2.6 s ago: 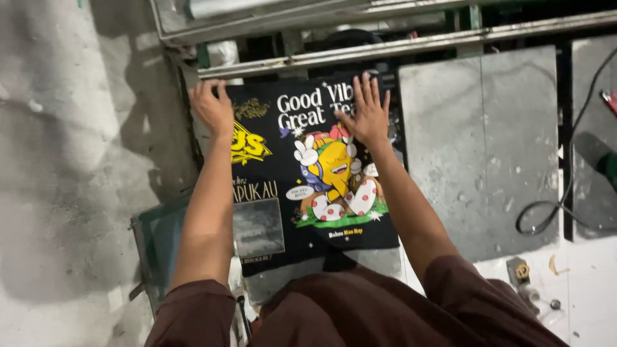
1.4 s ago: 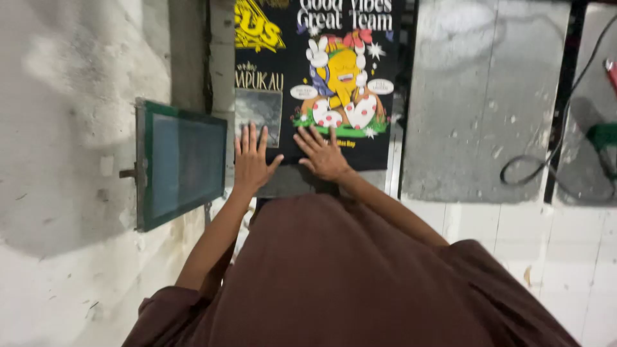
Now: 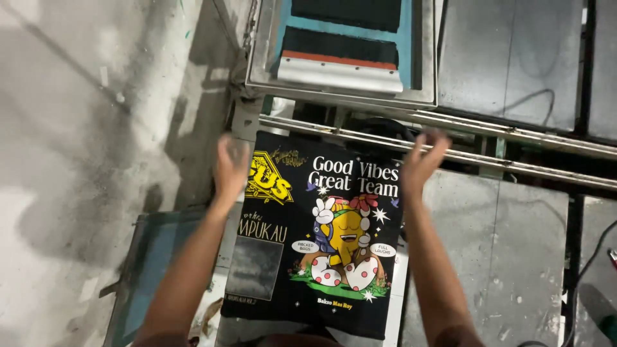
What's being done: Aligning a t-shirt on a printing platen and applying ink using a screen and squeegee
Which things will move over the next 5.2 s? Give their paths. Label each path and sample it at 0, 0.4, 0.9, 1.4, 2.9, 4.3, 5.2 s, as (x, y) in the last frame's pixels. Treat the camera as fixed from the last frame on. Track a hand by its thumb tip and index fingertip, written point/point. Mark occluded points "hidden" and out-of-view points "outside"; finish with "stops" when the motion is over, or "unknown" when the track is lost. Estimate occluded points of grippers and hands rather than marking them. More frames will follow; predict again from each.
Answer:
screen frame with black ink: (342, 34) (347, 9) (356, 24) (437, 131) (531, 57) (527, 72) (527, 72)
squeegee with black-inked red blade: (340, 73) (336, 73) (339, 96) (372, 226) (516, 95) (529, 111) (529, 111)
metal squeegee with red blade: hidden hidden hidden (319, 74) (319, 74) (319, 74) (331, 88)
left hand: (246, 145)/(231, 139) (254, 46)/(243, 63) (249, 65)/(242, 78) (284, 164)/(279, 167) (457, 56)/(438, 81) (259, 94)/(239, 88) (244, 51)/(250, 72)
right hand: (419, 137)/(423, 133) (436, 74)/(426, 100) (437, 101)/(428, 126) (484, 276)/(459, 290) (602, 123)/(592, 133) (424, 126)/(435, 113) (420, 71)/(409, 94)

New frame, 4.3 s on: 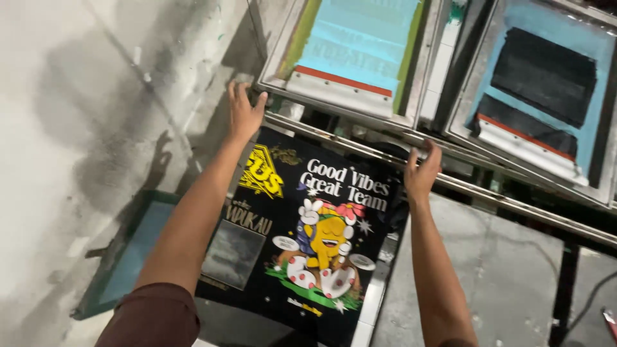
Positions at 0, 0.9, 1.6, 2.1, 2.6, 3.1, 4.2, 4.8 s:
green screen frame with blue ink: (357, 34) (348, 41) (319, 164) (318, 253) (334, 293) (357, 299) (298, 271) (293, 263)
metal squeegee with red blade: (340, 92) (336, 103) (275, 275) outside outside outside outside outside
left hand: (265, 94)/(249, 87) (261, 57)/(265, 77) (192, 219)/(198, 218) (199, 302)/(197, 299) outside outside (175, 339)/(179, 344) (179, 318)/(178, 323)
right hand: (416, 149)/(428, 138) (421, 99)/(409, 119) (380, 297)/(367, 310) outside outside outside outside outside

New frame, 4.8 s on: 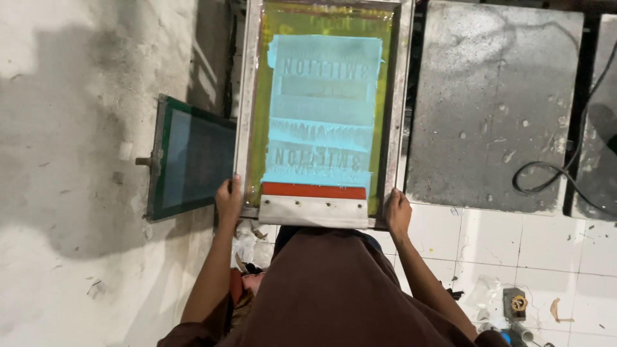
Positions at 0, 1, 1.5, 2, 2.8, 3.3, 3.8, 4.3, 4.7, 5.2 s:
green screen frame with blue ink: (323, 106) (322, 105) (315, 110) (316, 118) stops
metal squeegee with red blade: (314, 205) (313, 204) (305, 203) (310, 186) (310, 189) (312, 178) (310, 190) (309, 177) (310, 192) (312, 150)
left hand: (237, 176)/(238, 186) (241, 174)/(236, 181) (242, 173)/(227, 170) (276, 199)/(276, 180) (262, 190)/(264, 183) (266, 178)/(267, 167) (267, 191)/(267, 181) (266, 179)/(266, 170) (261, 192)/(266, 181) (268, 152)/(270, 143)
right hand: (397, 189)/(390, 194) (393, 186)/(394, 195) (337, 233)/(330, 208) (348, 198)/(345, 184) (360, 193)/(353, 187) (359, 183)/(352, 179) (357, 195)/(351, 192) (356, 181)/(349, 180) (359, 195)/(348, 193) (362, 159)/(352, 153)

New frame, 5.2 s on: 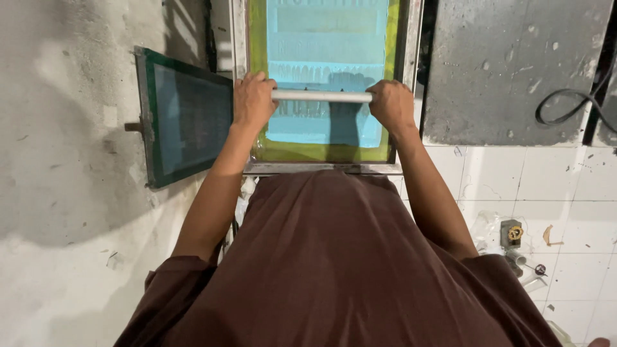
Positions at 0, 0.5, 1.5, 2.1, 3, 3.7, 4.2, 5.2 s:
metal squeegee with red blade: (322, 95) (322, 121) (323, 95) (324, 106) (324, 95) (324, 66) (322, 103) (324, 131)
left hand: (272, 102)/(274, 91) (275, 126)/(275, 116) (276, 100)/(276, 91) (277, 109)/(278, 98) (273, 95)/(276, 87) (272, 70)/(274, 60) (274, 109)/(275, 98) (272, 138)/(276, 129)
right hand: (377, 101)/(366, 95) (375, 125)/(366, 121) (382, 101)/(369, 94) (378, 109)/(370, 105) (385, 95)/(372, 93) (382, 69)/(371, 66) (374, 109)/(368, 103) (381, 139)/(371, 130)

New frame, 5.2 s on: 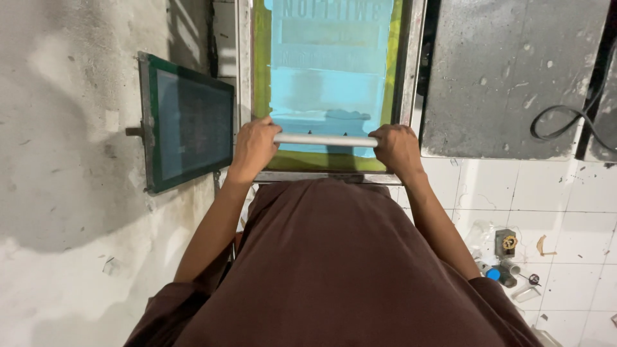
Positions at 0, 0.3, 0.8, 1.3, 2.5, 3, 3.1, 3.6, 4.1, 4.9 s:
green screen frame with blue ink: (330, 63) (330, 63) (330, 63) (328, 68) (503, 101) (498, 88) (481, 82) (348, 65) (330, 59) (474, 44)
metal squeegee with red blade: (326, 140) (323, 160) (322, 167) (323, 165) (438, 201) (446, 205) (434, 201) (343, 176) (325, 168) (436, 158)
left hand: (275, 145)/(279, 136) (270, 159)/(281, 152) (289, 190)/(282, 157) (237, 145)/(242, 155) (373, 152)/(358, 151) (376, 168)/(367, 177) (358, 165)/(352, 175) (252, 150)/(258, 163) (237, 145)/(243, 155) (351, 121)/(349, 128)
right hand: (381, 148)/(372, 139) (369, 169)/(365, 153) (352, 193)/(369, 172) (411, 154)/(405, 159) (535, 217)/(518, 231) (542, 207)/(518, 221) (530, 198)/(506, 213) (435, 160)/(421, 177) (416, 155)/(404, 172) (534, 161)/(511, 177)

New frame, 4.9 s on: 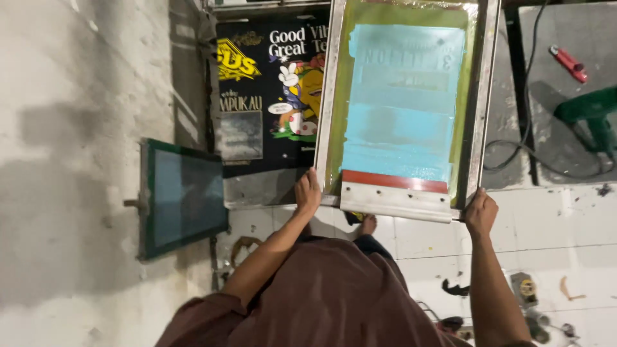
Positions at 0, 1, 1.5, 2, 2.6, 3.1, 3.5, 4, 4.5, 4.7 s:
black printed t-shirt: (275, 96) (275, 96) (275, 96) (275, 96) (283, 110) (284, 110) (283, 97) (281, 87) (288, 104) (289, 102)
green screen frame with blue ink: (405, 101) (435, 90) (438, 89) (444, 92) stops
metal squeegee with red blade: (395, 196) (446, 182) (445, 183) (450, 180) stops
left hand: (314, 172)/(315, 178) (362, 168)/(362, 182) (366, 168)/(363, 184) (325, 166)/(322, 164) (284, 172)/(279, 171) (282, 180)/(279, 180) (286, 182)/(286, 180) (292, 186)/(284, 188) (276, 85)/(277, 88) (268, 46)/(258, 35)
right hand: (484, 189)/(472, 207) (529, 163)/(516, 182) (524, 162)/(515, 178) (499, 158)/(501, 145) (322, 171)/(325, 168) (327, 175)/(326, 174) (314, 170)/(322, 169) (260, 109)/(264, 82) (286, 31)/(299, 21) (292, 22)/(297, 25)

